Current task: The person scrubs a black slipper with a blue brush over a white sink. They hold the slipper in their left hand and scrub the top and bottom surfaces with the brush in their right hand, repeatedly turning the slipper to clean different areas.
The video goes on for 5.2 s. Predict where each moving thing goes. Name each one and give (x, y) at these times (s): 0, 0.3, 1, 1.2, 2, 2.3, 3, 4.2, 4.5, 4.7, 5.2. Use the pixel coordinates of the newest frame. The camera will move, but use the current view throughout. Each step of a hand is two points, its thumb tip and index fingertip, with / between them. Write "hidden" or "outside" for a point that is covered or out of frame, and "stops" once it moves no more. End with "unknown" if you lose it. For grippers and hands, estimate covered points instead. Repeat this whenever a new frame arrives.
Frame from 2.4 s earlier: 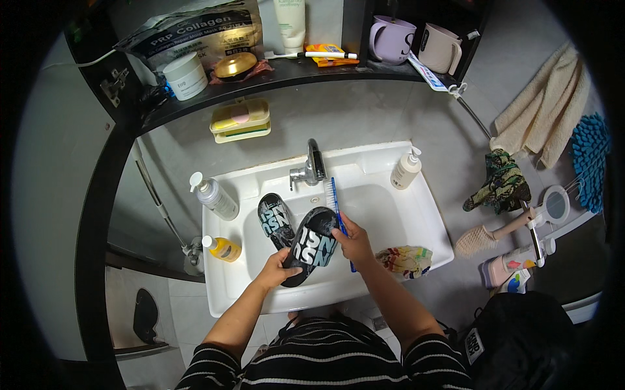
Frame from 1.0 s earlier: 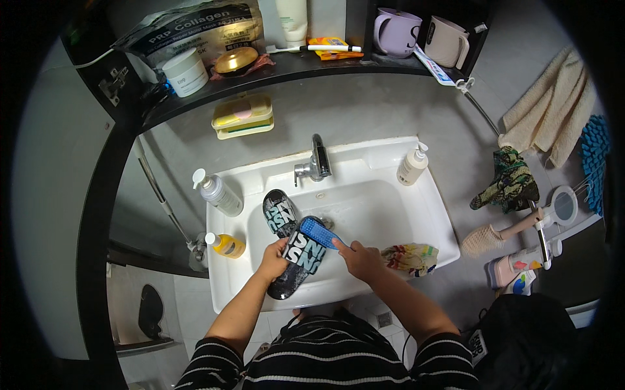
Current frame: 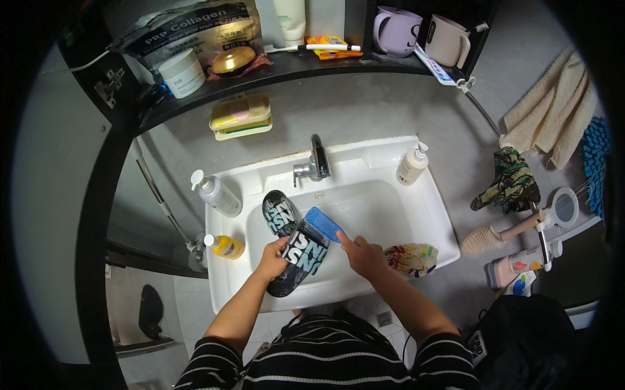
black slipper with lettered strap: (299, 257) (298, 252) (297, 243) (298, 245) (301, 243) (302, 243) (305, 241) (305, 245) (307, 248) (296, 241) (296, 236)
blue scrub brush: (330, 229) (332, 222) (335, 232) (341, 229) (345, 227) (337, 230) (328, 232) (305, 232) (317, 237) (332, 241) (332, 243)
left hand: (297, 256)/(298, 239) (292, 246)/(293, 233) (290, 242)/(291, 228) (295, 250)/(293, 231) (294, 248)/(297, 232) (294, 249)/(296, 231) (297, 238)/(294, 227) (288, 232)/(288, 230) (291, 236)/(290, 230) (289, 231)/(286, 228) (285, 226)/(285, 224)
right hand: (345, 251)/(340, 235) (346, 247)/(341, 230) (347, 256)/(344, 238) (354, 250)/(348, 233) (353, 254)/(349, 237) (345, 261)/(342, 241) (340, 261)/(336, 242) (328, 255)/(322, 236) (337, 260)/(330, 244) (344, 259)/(337, 243) (343, 263)/(337, 246)

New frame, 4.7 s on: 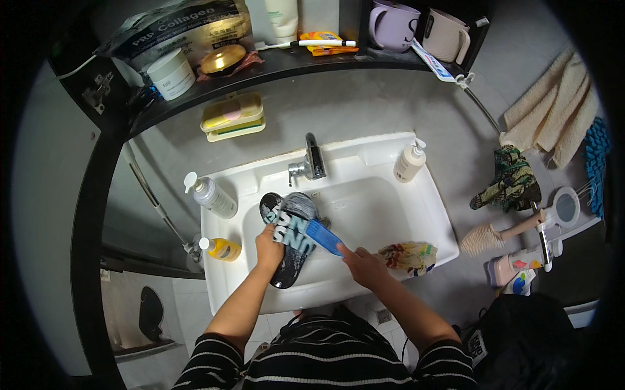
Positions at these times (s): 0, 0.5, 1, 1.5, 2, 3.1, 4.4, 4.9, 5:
black slipper with lettered strap: (293, 241) (293, 237) (300, 238) (294, 229) (271, 207) (295, 219) (291, 220) (297, 228) (294, 223)
blue scrub brush: (329, 241) (330, 243) (318, 235) (313, 212) (308, 226) (286, 198) (304, 242) (298, 197) (298, 192)
left hand: (285, 231)/(282, 228) (282, 227)/(281, 224) (291, 221)/(292, 212) (281, 212)/(283, 204) (261, 198)/(259, 191) (291, 226)/(285, 220) (296, 242)/(280, 212) (299, 243)/(286, 220) (300, 243)/(287, 219)
right hand: (341, 260)/(334, 243) (341, 263)/(335, 246) (335, 257)/(331, 238) (327, 244)/(323, 224) (318, 253)/(317, 234) (314, 249)/(311, 231) (314, 256)/(310, 244) (314, 240)/(314, 235) (313, 238)/(313, 234)

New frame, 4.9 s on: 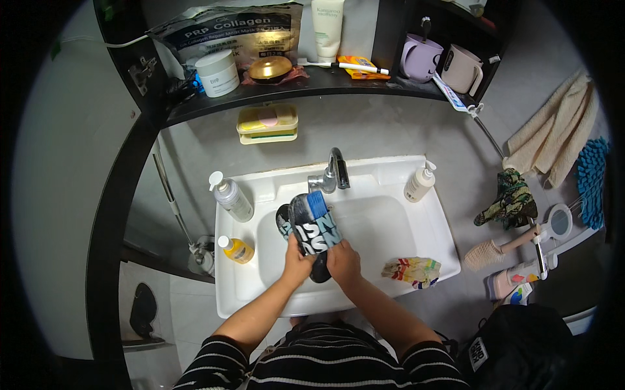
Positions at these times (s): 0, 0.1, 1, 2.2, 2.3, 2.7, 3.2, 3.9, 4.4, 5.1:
black slipper with lettered strap: (313, 236) (311, 231) (311, 237) (310, 236) (305, 235) (297, 229) (303, 231) (307, 232) stops
blue scrub brush: (317, 207) (317, 202) (296, 215) (319, 246) (334, 239) (344, 243) (323, 256) (329, 250) (337, 243) (353, 223)
left hand: (314, 251)/(303, 228) (315, 251)/(304, 227) (314, 257)/(302, 231) (282, 240)/(296, 228) (278, 238)/(293, 227) (270, 234)/(286, 222) (270, 234)/(287, 221) (276, 236)/(293, 226) (281, 244)/(297, 237) (273, 243)/(288, 243)
right hand: (329, 248)/(329, 243) (328, 246)/(328, 242) (321, 256)/(319, 248) (330, 267)/(326, 250) (341, 265)/(338, 249) (347, 269)/(346, 252) (338, 278)/(336, 261) (344, 275)/(341, 258) (349, 271)/(343, 254) (363, 246)/(361, 231)

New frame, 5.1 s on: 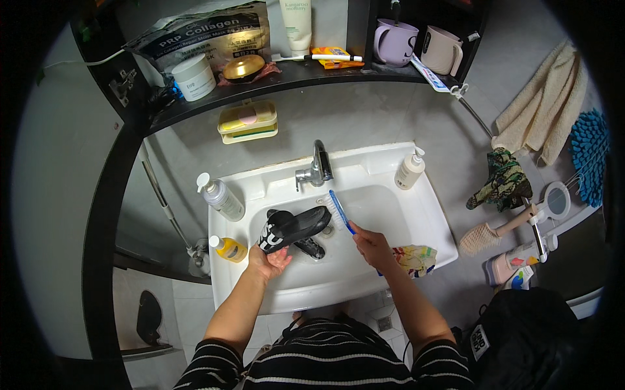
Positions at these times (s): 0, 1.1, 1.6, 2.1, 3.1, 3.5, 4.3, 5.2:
black slipper with lettered strap: (295, 229) (325, 241) stops
black slipper with lettered strap: (306, 245) (290, 234) (297, 239) (285, 229) (285, 243) (286, 239) (293, 231) (292, 246)
blue scrub brush: (342, 214) (313, 222) (319, 211) (313, 230) (324, 232) (327, 225) (317, 214) (323, 213)
left hand: (265, 240)/(280, 239) (283, 230)/(291, 237) (290, 240)/(293, 243) (283, 238)/(284, 232) (280, 246)/(276, 237) (282, 241)/(279, 234) (287, 234)/(288, 230) (290, 237)/(306, 249)
right hand: (354, 237)/(351, 222) (325, 248)/(324, 233) (326, 239)/(326, 222) (320, 254)/(322, 237) (338, 254)/(336, 237) (338, 251)/(337, 233) (323, 241)/(326, 225) (333, 241)/(331, 223)

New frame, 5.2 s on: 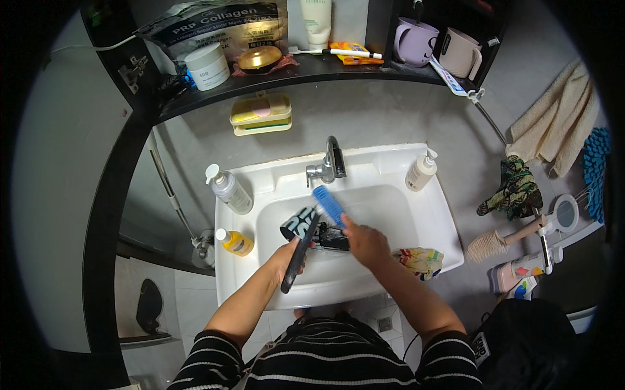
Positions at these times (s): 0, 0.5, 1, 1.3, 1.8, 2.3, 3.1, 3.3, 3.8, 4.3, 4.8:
blue scrub brush: (333, 211) (312, 237) (338, 219) (331, 220) (320, 240) (335, 228) (314, 252) (330, 234) (332, 234) (323, 236) (335, 216)
left hand: (298, 233)/(313, 247) (300, 235)/(298, 241) (296, 233)/(300, 241) (294, 236)/(302, 247) (301, 238)/(294, 235) (305, 243)/(294, 239) (299, 247)/(290, 240) (299, 247)/(291, 240) (300, 251)/(292, 240) stops
right hand: (342, 240)/(340, 221) (338, 255)/(333, 238) (348, 246)/(345, 227) (341, 250)/(339, 231) (342, 261)/(338, 243) (347, 255)/(344, 237) (339, 270)/(333, 253) (344, 260)/(341, 243) (345, 261)/(340, 243) (342, 257)/(338, 240) (350, 239)/(347, 224)

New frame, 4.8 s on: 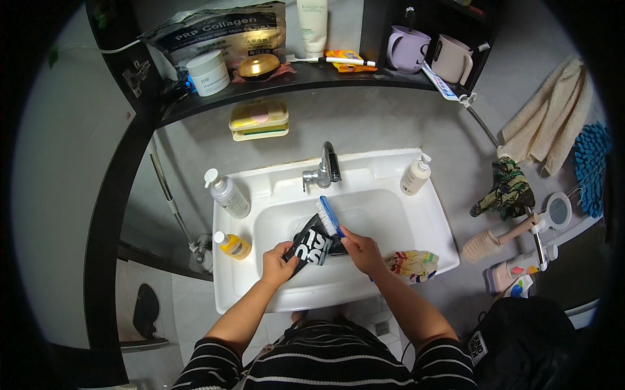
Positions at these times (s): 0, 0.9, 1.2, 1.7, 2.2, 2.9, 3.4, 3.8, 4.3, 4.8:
black slipper with lettered strap: (308, 247) (300, 230) (301, 231) (279, 220) (286, 220) (315, 235) (312, 235) (316, 237) (311, 231) (296, 232)
blue scrub brush: (331, 219) (306, 249) (306, 244) (317, 253) (325, 254) (309, 208) (302, 212) (317, 204) (306, 202) (322, 233)
left hand: (295, 257)/(293, 244) (306, 250)/(297, 235) (305, 248)/(295, 231) (287, 231)/(276, 221) (287, 224)/(286, 222) (314, 240)/(316, 236) (318, 252)/(312, 237) (320, 254)/(314, 237) (314, 248)/(307, 233) (302, 244)/(291, 231)
right hand: (345, 241)/(343, 227) (314, 258)/(314, 255) (316, 257)/(314, 247) (329, 271)/(326, 254) (337, 274)/(332, 258) (332, 247)/(330, 232) (325, 249)/(328, 248) (325, 244)/(327, 247) (321, 246)/(321, 229) (336, 260)/(333, 242)

